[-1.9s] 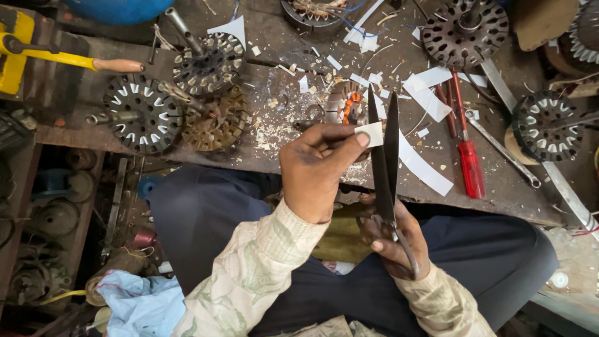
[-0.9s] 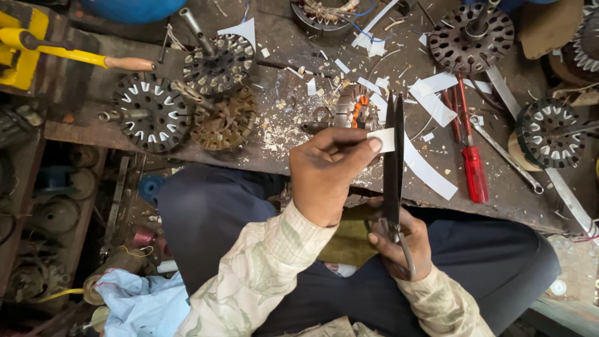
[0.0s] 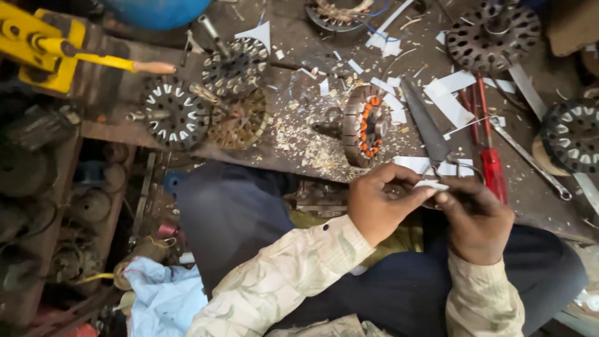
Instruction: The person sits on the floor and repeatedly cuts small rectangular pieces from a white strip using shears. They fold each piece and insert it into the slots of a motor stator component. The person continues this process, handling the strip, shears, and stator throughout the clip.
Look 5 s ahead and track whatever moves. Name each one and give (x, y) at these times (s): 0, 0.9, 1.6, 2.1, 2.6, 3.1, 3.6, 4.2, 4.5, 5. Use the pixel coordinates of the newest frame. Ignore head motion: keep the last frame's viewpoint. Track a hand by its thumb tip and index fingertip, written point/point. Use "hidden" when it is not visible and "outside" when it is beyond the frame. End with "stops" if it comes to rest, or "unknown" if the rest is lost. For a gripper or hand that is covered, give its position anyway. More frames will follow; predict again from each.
small white paper piece: (431, 186) (428, 202) (417, 196) (417, 204) (413, 218) (437, 211) (423, 201) (414, 198) (419, 196) (411, 202)
left hand: (426, 189)/(416, 180) (422, 206)/(425, 197) (412, 203)/(412, 189) (415, 203)/(409, 197) (411, 211)/(407, 211) (424, 213)/(422, 206) (414, 203)/(416, 196) (404, 198)/(405, 191) (410, 205)/(411, 193) (407, 201)/(404, 200)
right hand: (439, 193)/(446, 180) (434, 211)/(442, 204) (429, 204)/(435, 196) (424, 210)/(433, 205) (414, 221)/(420, 220) (451, 217)/(460, 210) (430, 210)/(436, 203) (422, 204)/(424, 196) (431, 201)/(434, 196) (418, 207)/(423, 204)

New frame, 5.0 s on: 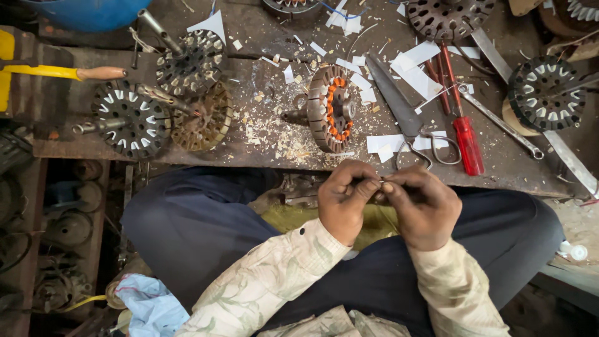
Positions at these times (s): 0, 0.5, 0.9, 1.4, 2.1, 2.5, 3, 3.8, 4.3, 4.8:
small white paper piece: (381, 182) (389, 195) (395, 184) (393, 184) (385, 181) (381, 179) hidden hidden hidden hidden
left hand: (377, 181)/(374, 180) (385, 189)/(386, 182) (397, 194)/(394, 171) (386, 191)/(384, 184) (380, 182)/(376, 180) (369, 175)/(369, 177) (389, 184)/(388, 169) (399, 189)/(393, 164) (392, 180)/(386, 152) (387, 182)/(385, 171)
right hand: (388, 186)/(393, 181) (402, 200)/(403, 190) (406, 182)/(409, 177) (387, 187)/(388, 172) (383, 183)/(385, 176) (400, 173)/(405, 174) (398, 185)/(406, 181) (395, 181)/(404, 169) (407, 174)/(406, 155) (404, 173)/(431, 143)

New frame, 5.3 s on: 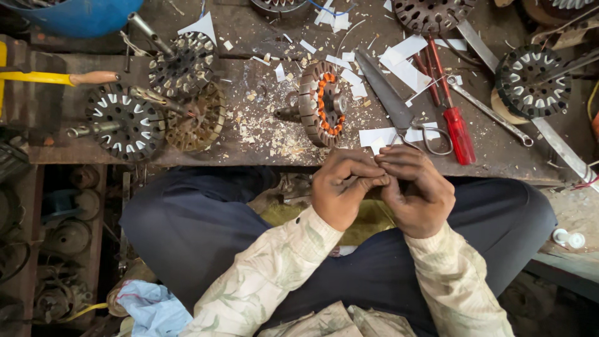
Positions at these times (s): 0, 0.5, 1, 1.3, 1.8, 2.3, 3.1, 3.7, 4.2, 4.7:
small white paper piece: hidden (381, 171) (382, 169) (383, 167) (385, 164) (377, 179) (325, 124) (319, 125) (319, 128) (324, 126)
left hand: (380, 177)/(376, 174) (369, 171)/(365, 170) (382, 174)/(379, 164) (390, 193)/(376, 186) (379, 169)/(376, 157) (370, 178)/(369, 168) (306, 135)/(307, 122) (308, 135)/(303, 127) (306, 133)/(301, 127) (311, 134)/(307, 122)
right hand: (389, 174)/(388, 165) (394, 171)/(398, 170) (393, 176)/(399, 171) (395, 183)/(405, 185) (397, 168)/(395, 155) (380, 192)/(386, 181) (338, 130)/(336, 114) (338, 148)/(322, 127) (335, 146)/(321, 131) (335, 130)/(334, 115)

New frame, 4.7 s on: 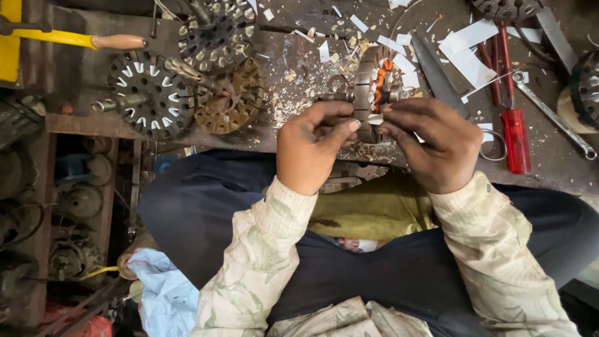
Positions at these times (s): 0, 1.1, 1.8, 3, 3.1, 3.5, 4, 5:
stator with orange windings: (373, 94) (375, 93) (376, 95) (405, 87) (403, 84) (381, 91) (374, 84) (390, 92)
left hand: (355, 125)/(351, 111) (347, 117)/(350, 109) (350, 112)/(349, 89) (396, 103)/(386, 83) (391, 103)/(382, 82) (361, 109)/(351, 94) (349, 103)/(344, 88) (391, 155)/(379, 143)
right hand: (386, 125)/(390, 109) (368, 140)/(382, 118) (362, 142)/(384, 117) (408, 128)/(430, 92) (403, 129)/(424, 92) (384, 137)/(402, 97) (365, 133)/(382, 98) (435, 136)/(443, 129)

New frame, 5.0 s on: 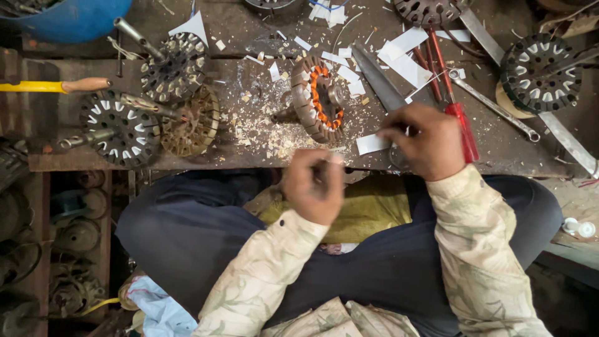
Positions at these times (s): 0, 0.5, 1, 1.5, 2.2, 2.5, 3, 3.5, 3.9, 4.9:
large metal shears: (392, 103) (392, 103) (392, 103) (392, 103) (392, 103) (392, 103) (392, 103) (392, 103) (392, 103) (402, 163)
long white paper strip: (376, 141) (387, 138) (408, 103) (433, 149) (431, 147) (431, 149) (432, 153) (432, 155) (408, 122) (481, 80)
small off-white paper piece: hidden (402, 110) (357, 145) (359, 151) (358, 149) (359, 149) (360, 149) (361, 150) (346, 142) (390, 93)
left hand: (342, 156)/(328, 146) (360, 148)/(355, 146) (338, 151)/(334, 141) (348, 158)/(348, 145) (344, 154)/(346, 143) (343, 154)/(346, 145) (347, 158)/(348, 147) (348, 160)/(348, 150) (335, 151)/(332, 142) (381, 104)/(374, 93)
right hand: (384, 132)/(388, 126) (407, 116)/(411, 100) (370, 148)/(377, 138) (367, 156)/(370, 149) (372, 154)/(371, 146) (370, 155)/(373, 146) (370, 158)/(376, 147) (370, 159)/(375, 148) (395, 157)/(402, 139) (380, 219)/(382, 161)

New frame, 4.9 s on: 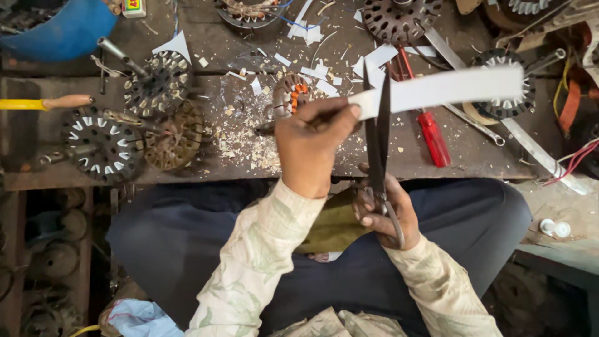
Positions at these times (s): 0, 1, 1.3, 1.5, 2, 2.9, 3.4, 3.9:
large metal shears: (377, 168) (377, 169) (377, 171) (377, 173) (423, 132) (396, 62) (402, 67) (402, 67)
long white paper strip: (438, 89) (438, 92) (436, 101) (421, 92) (366, 116) (366, 116) (366, 122) (363, 103)
small off-white paper piece: (362, 105) (364, 111) (363, 112) (361, 113) (344, 121) (310, 138) (313, 145) (318, 149)
small white paper rectangle: hidden hidden hidden hidden (362, 136) (367, 149) stops
left hand: (354, 115)/(348, 105) (355, 120)/(350, 111) (355, 120)/(350, 111) (354, 121)/(349, 112) (356, 147)/(362, 125) (303, 144)/(299, 136) (305, 150)/(299, 142) (315, 152)/(313, 143)
right hand: (363, 225)/(363, 169) (370, 222)/(363, 168) (365, 218)/(368, 169) (364, 218)/(366, 170) (402, 167)/(428, 135) (405, 97)/(406, 87) (364, 149)/(369, 132) (377, 104)/(380, 96)

